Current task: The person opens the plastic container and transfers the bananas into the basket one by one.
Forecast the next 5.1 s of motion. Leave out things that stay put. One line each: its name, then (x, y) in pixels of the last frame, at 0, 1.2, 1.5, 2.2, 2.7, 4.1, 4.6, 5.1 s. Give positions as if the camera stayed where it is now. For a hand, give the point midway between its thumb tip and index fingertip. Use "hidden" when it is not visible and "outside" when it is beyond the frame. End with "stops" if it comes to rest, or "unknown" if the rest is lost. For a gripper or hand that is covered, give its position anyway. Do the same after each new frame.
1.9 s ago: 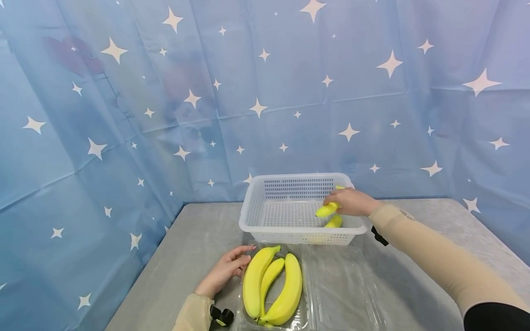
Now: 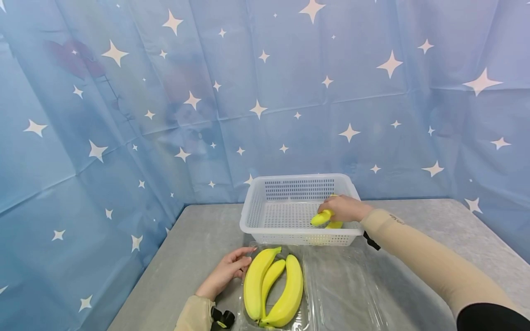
right hand: (331, 219) (332, 221) (333, 220) (330, 219) (322, 215) (295, 266) (288, 293) (288, 301)

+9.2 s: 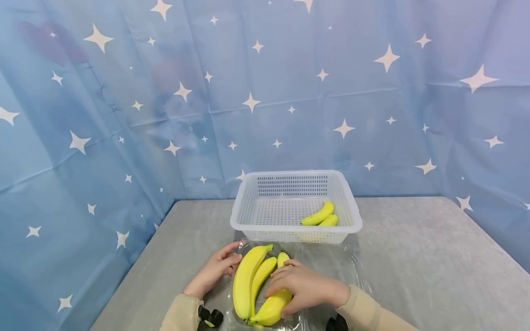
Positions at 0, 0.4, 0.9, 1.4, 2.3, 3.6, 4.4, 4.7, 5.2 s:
yellow banana: (282, 294) (281, 295) (281, 295) (281, 296) (281, 291) (289, 284) (291, 282) stops
right hand: (279, 307) (281, 307) (282, 308) (282, 309) (281, 305) (291, 295) (294, 291) stops

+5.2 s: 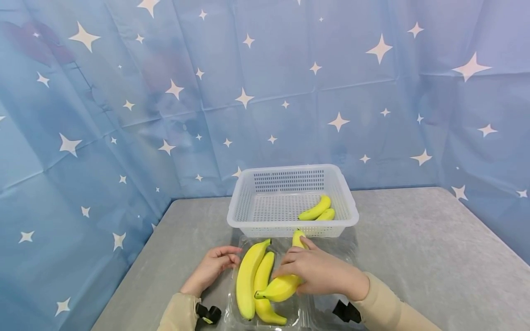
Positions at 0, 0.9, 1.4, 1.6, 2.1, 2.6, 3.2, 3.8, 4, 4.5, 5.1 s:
yellow banana: (291, 277) (291, 273) (289, 276) (290, 276) (290, 270) (288, 265) (287, 255) (282, 242) (282, 237) (283, 228) (287, 218)
right hand: (293, 287) (293, 283) (292, 286) (293, 287) (294, 283) (291, 276) (290, 263) (283, 251) (283, 246) (285, 237) (288, 227)

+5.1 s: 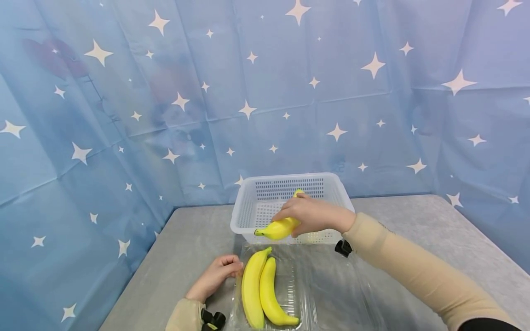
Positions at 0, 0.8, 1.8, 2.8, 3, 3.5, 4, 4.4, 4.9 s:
yellow banana: (289, 222) (288, 211) (291, 201) (289, 195) (290, 196) (289, 195) (292, 194) (294, 194) (294, 203)
right hand: (290, 231) (291, 218) (295, 206) (295, 200) (296, 200) (296, 199) (298, 198) (300, 199) (300, 207)

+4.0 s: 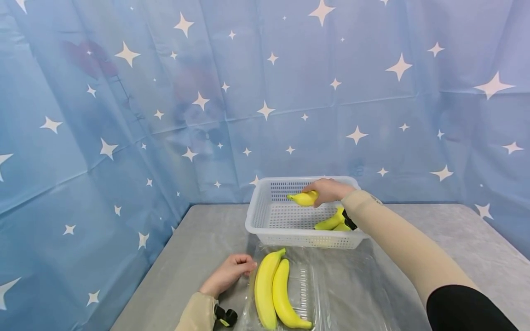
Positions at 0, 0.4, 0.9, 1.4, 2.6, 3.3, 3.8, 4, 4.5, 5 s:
yellow banana: (312, 197) (313, 197) (314, 206) (314, 212) (325, 216) stops
right hand: (314, 201) (316, 201) (316, 210) (320, 216) (319, 210) (307, 202) (296, 245) (292, 270) (286, 297) (289, 304)

